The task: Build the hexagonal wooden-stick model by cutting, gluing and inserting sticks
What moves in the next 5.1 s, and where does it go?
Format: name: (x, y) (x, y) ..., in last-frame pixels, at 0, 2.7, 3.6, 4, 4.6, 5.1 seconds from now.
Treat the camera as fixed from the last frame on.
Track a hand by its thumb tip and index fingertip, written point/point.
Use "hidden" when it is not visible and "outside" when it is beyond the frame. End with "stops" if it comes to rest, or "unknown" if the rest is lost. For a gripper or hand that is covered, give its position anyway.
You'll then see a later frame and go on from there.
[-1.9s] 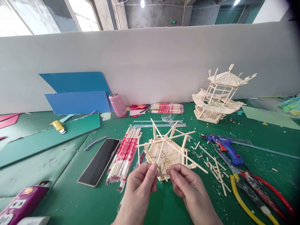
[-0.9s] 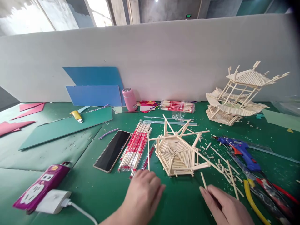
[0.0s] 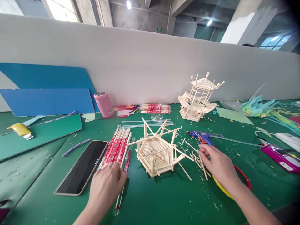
wooden stick: (195, 149) (152, 161) (154, 159) (154, 158) (153, 159) (152, 165)
left hand: (121, 170)/(119, 179) (152, 175)/(152, 201) (154, 164)/(151, 187) (153, 162)/(152, 184) (152, 161)/(150, 185) (135, 144)/(130, 163)
right hand: (200, 152)/(198, 148) (161, 167)/(153, 173) (159, 150)/(154, 155) (159, 149)/(160, 163) (155, 146)/(149, 153) (155, 145)/(151, 155)

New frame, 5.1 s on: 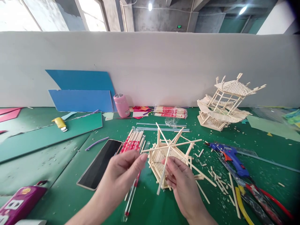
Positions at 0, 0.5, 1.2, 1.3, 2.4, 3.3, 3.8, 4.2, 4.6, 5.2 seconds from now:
left hand: (148, 155)/(142, 174) (168, 144)/(162, 151) (175, 147)/(168, 157) (175, 147)/(169, 158) (166, 142)/(163, 148) (157, 195)/(164, 197) (159, 195)/(165, 198) (161, 196)/(164, 197) (159, 199)/(163, 201) (158, 194)/(163, 204)

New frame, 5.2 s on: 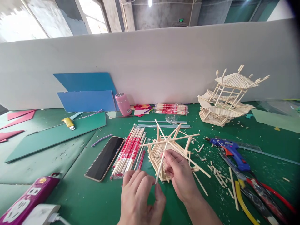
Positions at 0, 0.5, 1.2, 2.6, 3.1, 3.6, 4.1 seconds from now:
wooden stick: (161, 162) (161, 163) (161, 163) hidden (227, 190) (249, 208) (212, 224)
right hand: (165, 152)/(164, 160) (165, 151)/(163, 160) (165, 152)/(164, 161) (258, 200)/(255, 186) (260, 202)/(257, 187) (247, 214)/(236, 203) outside/(214, 212)

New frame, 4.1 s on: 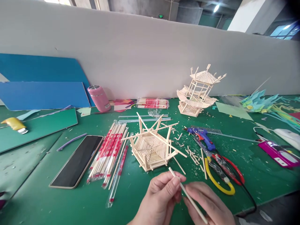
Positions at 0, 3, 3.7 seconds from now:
wooden stick: (188, 196) (159, 190) (157, 187)
cutting shears with yellow and red handles: (218, 167) (194, 206) (188, 202)
left hand: (180, 179)/(184, 181) (164, 188)/(169, 196) (161, 187)/(168, 199)
right hand: (195, 195)/(190, 185) (200, 223)/(193, 186) (192, 220)/(188, 183)

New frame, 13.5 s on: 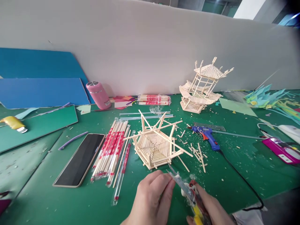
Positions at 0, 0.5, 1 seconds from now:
left hand: (171, 182)/(177, 191) (175, 189)/(181, 191) (173, 179)/(173, 189)

